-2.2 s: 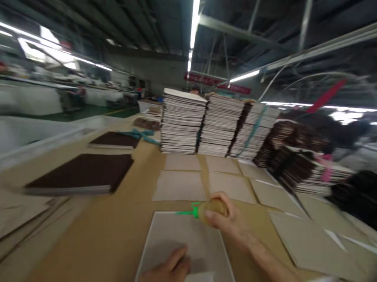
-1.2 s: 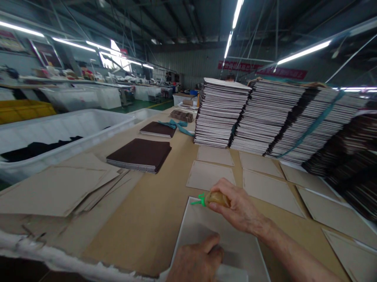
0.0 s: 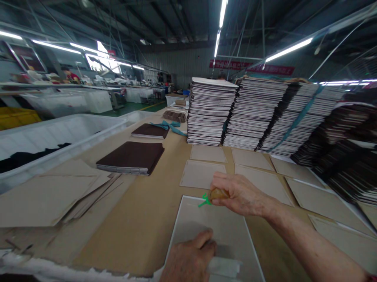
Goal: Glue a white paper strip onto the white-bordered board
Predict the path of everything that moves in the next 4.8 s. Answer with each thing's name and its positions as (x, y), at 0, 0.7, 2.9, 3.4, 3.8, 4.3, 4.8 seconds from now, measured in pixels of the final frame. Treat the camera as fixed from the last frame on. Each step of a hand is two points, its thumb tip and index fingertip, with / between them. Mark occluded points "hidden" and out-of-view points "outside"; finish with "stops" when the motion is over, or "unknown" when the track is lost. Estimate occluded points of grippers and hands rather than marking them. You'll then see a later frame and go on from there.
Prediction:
glue bottle with green nozzle: (217, 195) (260, 201) (289, 216) stops
white paper strip: hidden hidden hidden (205, 217) (222, 240) (216, 226) (216, 208)
bunch of white paper strips: (224, 268) (222, 267) hidden (186, 216) (180, 212) (173, 208) (177, 194)
right hand: (214, 203)/(215, 197) (255, 205)/(257, 202) (286, 218)/(293, 219) unknown

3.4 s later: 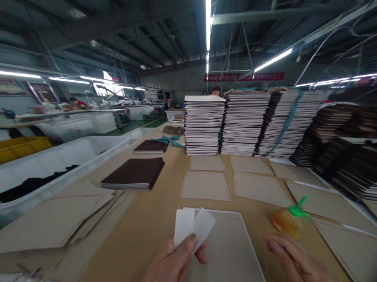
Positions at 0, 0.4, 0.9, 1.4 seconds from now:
white paper strip: (202, 226) (217, 247) (215, 235) (215, 217)
bunch of white paper strips: (184, 226) (178, 223) (172, 219) (177, 205)

